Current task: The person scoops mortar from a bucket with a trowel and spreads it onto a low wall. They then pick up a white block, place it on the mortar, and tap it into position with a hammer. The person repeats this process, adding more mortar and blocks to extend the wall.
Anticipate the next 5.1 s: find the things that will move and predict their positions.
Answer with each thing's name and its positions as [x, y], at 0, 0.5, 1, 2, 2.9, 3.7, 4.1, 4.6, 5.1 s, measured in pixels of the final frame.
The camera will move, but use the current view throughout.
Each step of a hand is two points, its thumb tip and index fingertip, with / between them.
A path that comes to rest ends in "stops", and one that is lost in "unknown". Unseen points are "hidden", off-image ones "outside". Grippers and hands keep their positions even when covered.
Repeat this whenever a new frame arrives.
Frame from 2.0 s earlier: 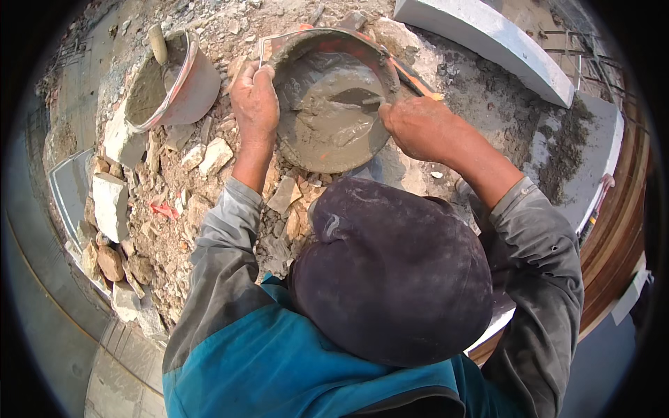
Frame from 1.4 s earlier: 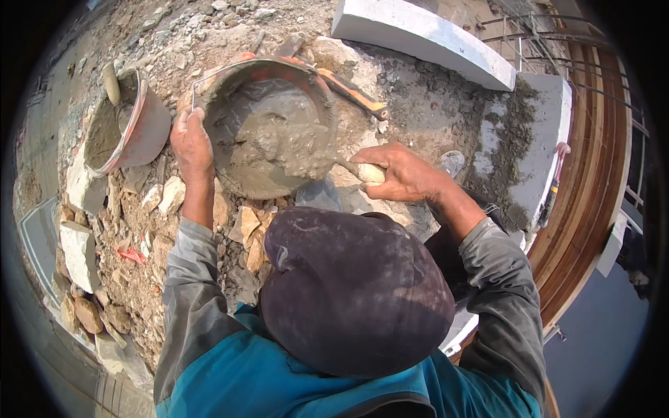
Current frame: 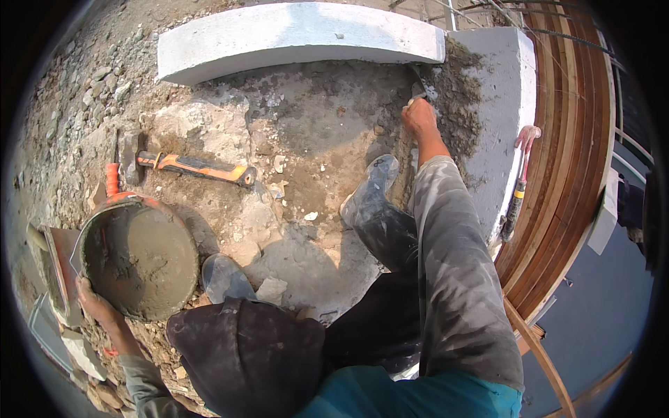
trowel with pale wooden handle: [421, 90] [451, 104] [378, 120] [348, 70] [179, 239] [239, 248] [304, 100] [308, 73] [193, 172]
left hand: [83, 278]/[87, 266] [87, 275]/[90, 263] [86, 279]/[89, 269] [87, 280]/[92, 268] [102, 263]/[106, 258] [94, 262]/[96, 254] [94, 274]/[96, 264] [94, 279]/[96, 266] [95, 262]/[98, 252]
right hand: [405, 107]/[412, 110] [436, 109]/[438, 112] [359, 121]/[366, 124] [353, 88]/[353, 78] [207, 264]/[210, 246] [274, 272]/[263, 248] [317, 108]/[326, 109] [317, 92]/[315, 80] [241, 201]/[225, 180]

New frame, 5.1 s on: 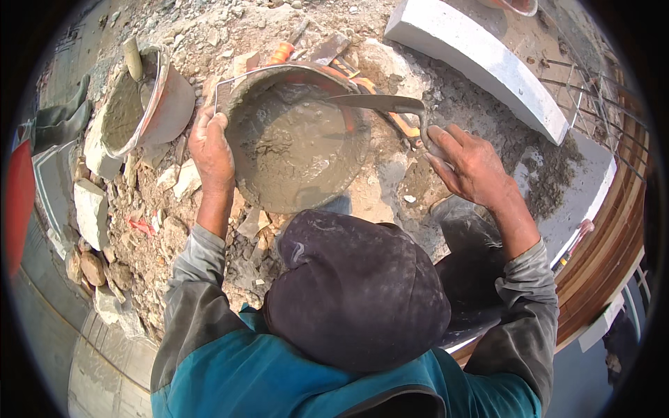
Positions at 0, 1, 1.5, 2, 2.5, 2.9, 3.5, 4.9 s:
trowel with pale wooden handle: [410, 109] [320, 187] [417, 120] [413, 79] [340, 174] [417, 150] [446, 74] [315, 150]
orange mortar bucket with wire handle: [295, 138] [308, 149] [291, 140] [286, 142] [321, 140] [295, 137] [282, 141] [297, 148]
left hand: [219, 115]/[227, 108] [259, 119]/[267, 120] [216, 124]/[224, 118] [210, 129]/[217, 122] [266, 107]/[272, 104] [216, 115]/[224, 105] [205, 128]/[215, 119] [231, 125]/[240, 127]
right hand: [439, 156]/[437, 135] [319, 211]/[328, 199] [426, 165]/[428, 134] [432, 131]/[430, 107] [354, 200]/[350, 190] [436, 188]/[431, 163] [455, 100]/[459, 93] [356, 172]/[350, 160]

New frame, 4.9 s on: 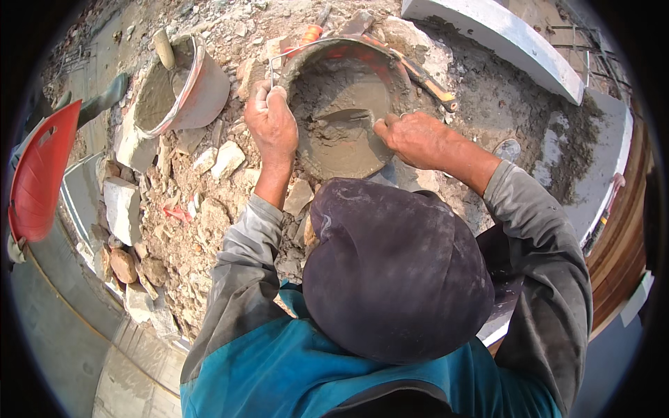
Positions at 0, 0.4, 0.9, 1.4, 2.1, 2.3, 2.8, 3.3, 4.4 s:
trowel with pale wooden handle: [358, 117] [353, 144] [410, 128] [511, 92] [510, 81] [521, 84] [532, 107] [477, 62] [370, 108]
orange mortar bucket with wire handle: [343, 107] [353, 108] [330, 102] [313, 108] [298, 114] [293, 115] [292, 119] [294, 117] [370, 99]
left hand: [276, 87]/[285, 90] [296, 83]/[302, 84] [247, 83]/[254, 85] [240, 90]/[248, 91] [226, 101]/[237, 98] [223, 102]/[233, 100] [222, 103]/[230, 101] [224, 101]/[232, 100] [300, 73]/[303, 80]
right hand: [400, 136]/[392, 125] [368, 170]/[370, 154] [417, 167]/[415, 146] [496, 81]/[497, 86] [513, 85]/[506, 81] [525, 85]/[520, 81] [535, 105]/[530, 104] [485, 59]/[479, 61] [390, 141]/[389, 129]

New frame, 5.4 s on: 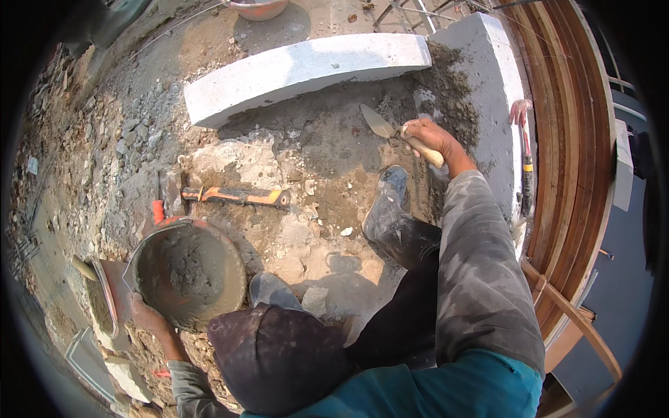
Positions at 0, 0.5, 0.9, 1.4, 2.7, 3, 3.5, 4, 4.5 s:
trowel with pale wooden handle: [397, 134] [374, 124] [409, 85] [379, 109] [433, 64] [402, 77] [297, 121] [203, 270] [214, 269]
left hand: [139, 295]/[143, 294] [136, 301]/[141, 296] [137, 302]/[142, 296] [140, 299]/[146, 296] [142, 299]/[147, 292] [143, 298]/[148, 292] [143, 290]/[148, 287] [142, 283]/[142, 272] [134, 283]/[123, 275]
right hand: [404, 130]/[401, 135] [379, 118]/[374, 120] [411, 82]/[409, 84] [381, 116]/[378, 119] [429, 90]/[440, 76] [406, 116]/[410, 92] [327, 149]/[320, 116] [251, 285]/[229, 262] [437, 207]/[448, 167]

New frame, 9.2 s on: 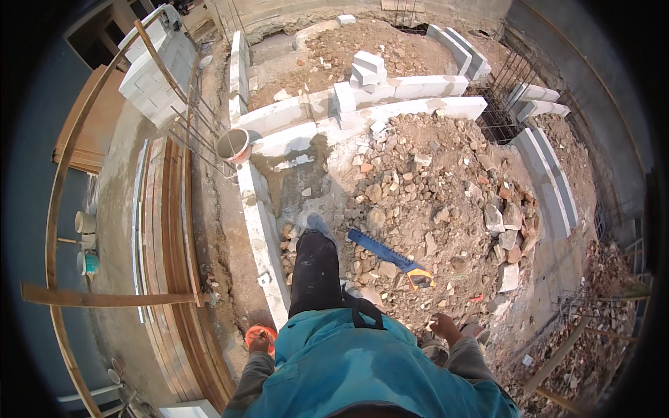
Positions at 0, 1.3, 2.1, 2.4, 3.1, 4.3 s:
white block offcut slab: [368, 61] [368, 61] [369, 67] [378, 68] [328, 121] [333, 136]
white block offcut piece: [364, 73] [364, 73] [364, 73] [370, 79] [305, 144] [298, 147]
left hand: [267, 335]/[264, 334] [233, 218]/[227, 219] [258, 232]/[254, 234] [269, 209]/[266, 219] [300, 172]/[292, 181] [298, 136]/[279, 137]
right hand: [431, 326]/[433, 316] [406, 168]/[409, 161] [375, 77]/[382, 63] [380, 73]/[385, 60] [311, 136]/[299, 130] [328, 128]/[343, 123]

